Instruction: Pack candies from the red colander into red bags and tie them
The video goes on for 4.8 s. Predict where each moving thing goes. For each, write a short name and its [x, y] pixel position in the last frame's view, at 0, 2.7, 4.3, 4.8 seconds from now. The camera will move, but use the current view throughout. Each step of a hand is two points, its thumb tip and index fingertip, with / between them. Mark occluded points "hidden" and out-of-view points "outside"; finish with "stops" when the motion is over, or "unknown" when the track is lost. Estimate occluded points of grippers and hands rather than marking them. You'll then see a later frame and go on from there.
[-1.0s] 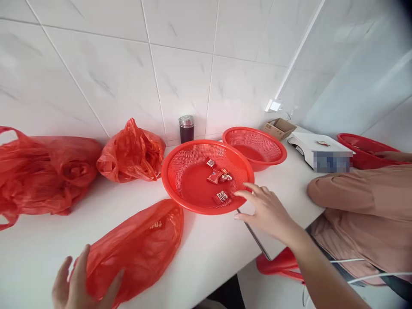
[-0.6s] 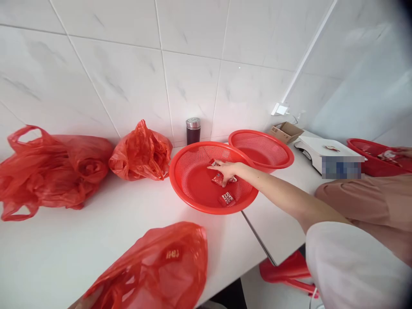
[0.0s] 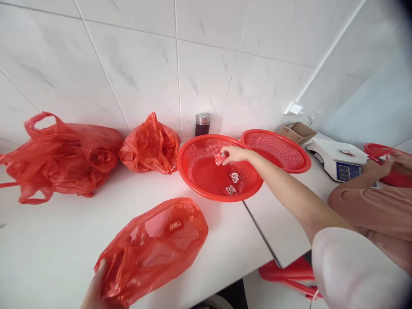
thin red plastic bag: [154, 247] [148, 240] [153, 295] [151, 302]
square red candy packet with white label: [230, 191] [182, 188] hidden hidden
square red candy packet with white label: [220, 158] [149, 224] hidden hidden
small orange candy with gold lettering: [175, 226] [169, 215] hidden hidden
left hand: [115, 251]/[124, 246] [90, 272]/[90, 277] unknown
right hand: [222, 167]/[221, 157] [190, 186]/[188, 178] [227, 209]/[222, 215] [218, 229]/[214, 226]

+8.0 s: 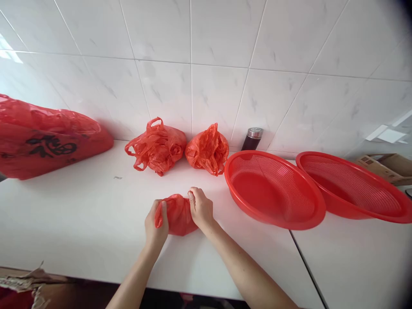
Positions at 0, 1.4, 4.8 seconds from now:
thin red plastic bag: [177, 215] [187, 218] hidden
left hand: [163, 202]/[167, 208] [170, 217]/[169, 232] unknown
right hand: [193, 193]/[189, 194] [207, 183]/[203, 185] [357, 211]/[374, 206]

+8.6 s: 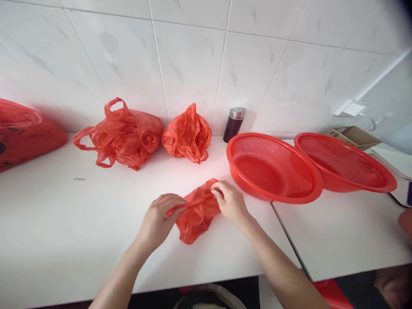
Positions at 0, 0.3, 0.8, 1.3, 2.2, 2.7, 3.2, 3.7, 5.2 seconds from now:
thin red plastic bag: [196, 213] [191, 213] [192, 215] [178, 215] [187, 220] [189, 224] [186, 202] [182, 195] [182, 195]
square red candy packet with white label: hidden hidden hidden hidden [190, 219] [190, 219] [190, 219] [182, 190] [188, 186]
left hand: [182, 206]/[187, 207] [165, 204]/[169, 202] [175, 207]/[178, 209] [141, 199]/[147, 202] [170, 238]/[165, 254] [174, 242]/[182, 208] [176, 192]/[182, 190] [164, 193]/[177, 190] [182, 191]/[183, 202]
right hand: [215, 190]/[211, 193] [220, 184]/[216, 180] [215, 185]/[214, 188] [188, 205]/[182, 212] [218, 213]/[205, 194] [211, 226]/[198, 198] [198, 184]/[195, 187] [184, 191]/[187, 188] [197, 186]/[199, 195]

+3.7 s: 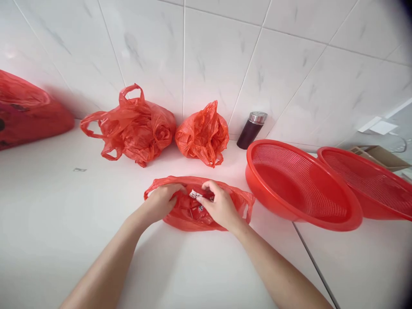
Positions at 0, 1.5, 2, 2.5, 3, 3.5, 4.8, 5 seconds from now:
square red candy packet with white label: [195, 196] [206, 192] [200, 196] [185, 203] [184, 195] hidden hidden [184, 192]
red-orange snack packet with black lettering: [202, 210] [202, 210] [202, 210] [202, 212] [212, 190] [200, 203] [194, 209] [194, 209]
small orange candy with gold lettering: hidden hidden hidden hidden [196, 199] hidden [208, 203] [202, 198]
left hand: [174, 197]/[188, 195] [198, 198]/[197, 211] [184, 189]/[195, 187] [175, 200]/[161, 210] [183, 197]/[183, 200] [197, 196]/[198, 196] [202, 197]/[201, 204] [198, 192]/[195, 199]
right hand: [198, 197]/[201, 194] [217, 194]/[218, 205] [217, 196]/[211, 195] [208, 217]/[203, 204] [221, 185]/[215, 203] [205, 202]/[206, 213] [211, 194]/[209, 212] [209, 195]/[211, 210]

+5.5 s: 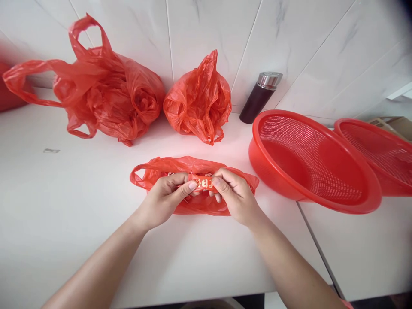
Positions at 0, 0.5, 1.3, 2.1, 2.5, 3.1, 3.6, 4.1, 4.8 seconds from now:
pink-red candy with white cloud label: hidden hidden hidden [209, 179] [211, 179] [200, 183] [206, 190] [208, 186] [205, 188]
small orange candy with gold lettering: [203, 183] [204, 182] [202, 187] [201, 191] [194, 199] [194, 199] hidden hidden hidden
left hand: [197, 183]/[197, 195] [201, 184]/[202, 198] [196, 181]/[198, 199] [197, 190]/[199, 190] [190, 203]/[200, 194] [194, 182]/[190, 187] [200, 191]/[195, 193] [205, 201]/[202, 209] [207, 201]/[205, 209]
right hand: [213, 178]/[216, 193] [212, 178]/[209, 199] [212, 180]/[215, 206] [212, 175]/[210, 186] [213, 187]/[211, 171] [209, 194]/[201, 172] [216, 173]/[225, 193] [225, 169]/[224, 192] [213, 176]/[220, 197]

